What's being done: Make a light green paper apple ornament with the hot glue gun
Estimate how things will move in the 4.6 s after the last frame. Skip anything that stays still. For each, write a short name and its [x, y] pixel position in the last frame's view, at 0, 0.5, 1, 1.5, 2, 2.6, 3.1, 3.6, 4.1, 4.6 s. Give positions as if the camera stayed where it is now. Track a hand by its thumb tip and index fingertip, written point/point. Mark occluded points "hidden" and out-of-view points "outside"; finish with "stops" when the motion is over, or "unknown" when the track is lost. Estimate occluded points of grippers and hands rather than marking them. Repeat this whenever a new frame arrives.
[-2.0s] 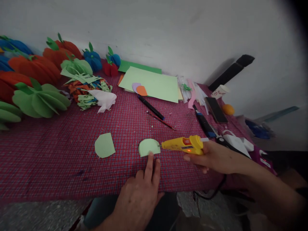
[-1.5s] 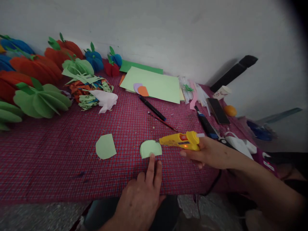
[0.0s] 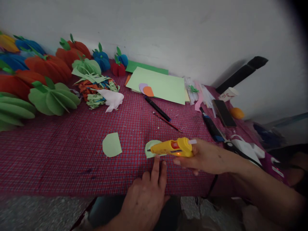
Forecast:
yellow hot glue gun: [175, 147] [178, 152] [215, 131] [197, 122] [197, 124] stops
light green rounded paper cutout: [112, 145] [112, 145] [112, 145] [112, 145] [111, 146] [110, 150] [128, 134] [160, 142] [161, 145] [170, 134]
left hand: [163, 194]/[164, 164] [164, 194]/[164, 165] [164, 192]/[167, 166] [102, 150]/[102, 135] [112, 150]/[108, 138] [109, 158]/[104, 147] [125, 146]/[129, 141] [155, 146]/[148, 152] [155, 144]/[147, 152] [135, 139]/[149, 137]
right hand: [174, 162]/[176, 165] [179, 169]/[176, 169] [218, 145]/[210, 135] [198, 131]/[198, 118] [162, 153]/[154, 140] [107, 151]/[110, 145] [125, 137]/[135, 134] [167, 145]/[166, 147] [166, 140]/[165, 143] [174, 131]/[173, 134]

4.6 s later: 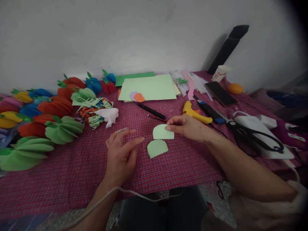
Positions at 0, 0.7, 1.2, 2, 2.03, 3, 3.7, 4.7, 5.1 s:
light green rounded paper cutout: [163, 132] [159, 148] stops
left hand: [133, 144]/[144, 140] [141, 152]/[153, 156] [140, 153]/[154, 157] [142, 154]/[154, 157] [142, 154]/[154, 157] [143, 154]/[154, 158] [143, 154]/[154, 158] [148, 162]/[159, 156] [142, 165]/[157, 159]
right hand: [165, 128]/[166, 131] [160, 143]/[160, 146] [160, 142]/[161, 146] [159, 142]/[160, 145] [159, 142]/[160, 145] [158, 144]/[159, 144] [170, 145]/[163, 151] [171, 153]/[162, 154] [172, 154]/[160, 155]

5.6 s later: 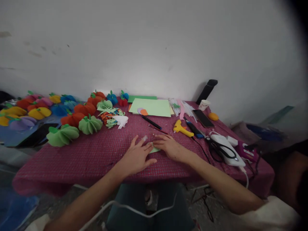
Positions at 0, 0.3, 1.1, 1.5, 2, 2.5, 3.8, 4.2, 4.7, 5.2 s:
red pencil: [159, 130] [159, 130] [159, 130] [160, 130] [158, 139] [154, 147] [171, 143] [175, 129] [162, 126] [161, 130]
left hand: [157, 161]/[156, 149] [157, 162]/[156, 149] [154, 168]/[155, 149] [163, 167]/[160, 150] [153, 166]/[154, 151] [153, 166]/[154, 151] [151, 167]/[153, 154] [160, 125]/[162, 125] [159, 126]/[160, 126] [158, 125]/[159, 127]
right hand: [161, 151]/[151, 147] [161, 152]/[151, 149] [169, 143]/[160, 140] [166, 134]/[164, 134] [163, 145]/[160, 142] [157, 154]/[154, 149] [175, 152]/[173, 147] [178, 135]/[175, 132] [163, 135]/[163, 134] [162, 137]/[160, 137]

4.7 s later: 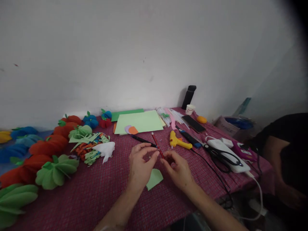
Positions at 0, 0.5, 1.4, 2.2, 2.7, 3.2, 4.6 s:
red pencil: [158, 146] [159, 151] [158, 149] [161, 149] [163, 155] [158, 156] [152, 146]
right hand: [162, 160]/[162, 159] [163, 163]/[159, 163] [161, 161]/[159, 159] [164, 162]/[159, 165] [166, 161]/[159, 165] [161, 164]/[157, 170] [158, 159]/[161, 161]

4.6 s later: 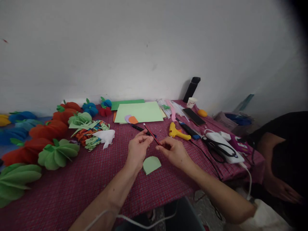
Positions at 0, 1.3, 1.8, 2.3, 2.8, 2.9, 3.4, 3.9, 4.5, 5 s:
red pencil: [153, 135] [152, 134] [153, 134] [151, 136] [156, 130] [155, 131] [150, 133] [150, 133] [158, 130] [160, 131]
left hand: [153, 137]/[154, 138] [151, 136]/[152, 136] [148, 133]/[149, 132] [147, 135]/[149, 136] [152, 135]/[152, 135] [154, 136]/[153, 136] [152, 138]/[153, 139] [150, 139]/[152, 139] [44, 207]/[49, 205] unknown
right hand: [158, 147]/[160, 149] [156, 145]/[158, 147] [155, 143]/[160, 150] [154, 147]/[160, 154] [160, 139]/[158, 143] [159, 139]/[159, 144] [155, 142]/[157, 146] [154, 142]/[155, 145] [160, 139]/[160, 139] [159, 140]/[162, 140]

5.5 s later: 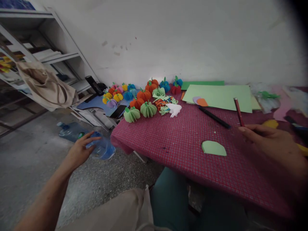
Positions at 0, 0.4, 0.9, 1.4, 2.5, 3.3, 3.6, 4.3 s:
red pencil: [241, 119] [236, 119] [232, 141] [233, 134] [237, 140] [222, 140] [216, 144] [215, 146]
right hand: [238, 129]/[241, 130] [237, 130]/[236, 130] [241, 154]/[240, 153] [232, 138]/[228, 137] [240, 122]/[235, 124] [230, 150]/[223, 145] [222, 154]/[217, 151] [225, 157]/[218, 149]

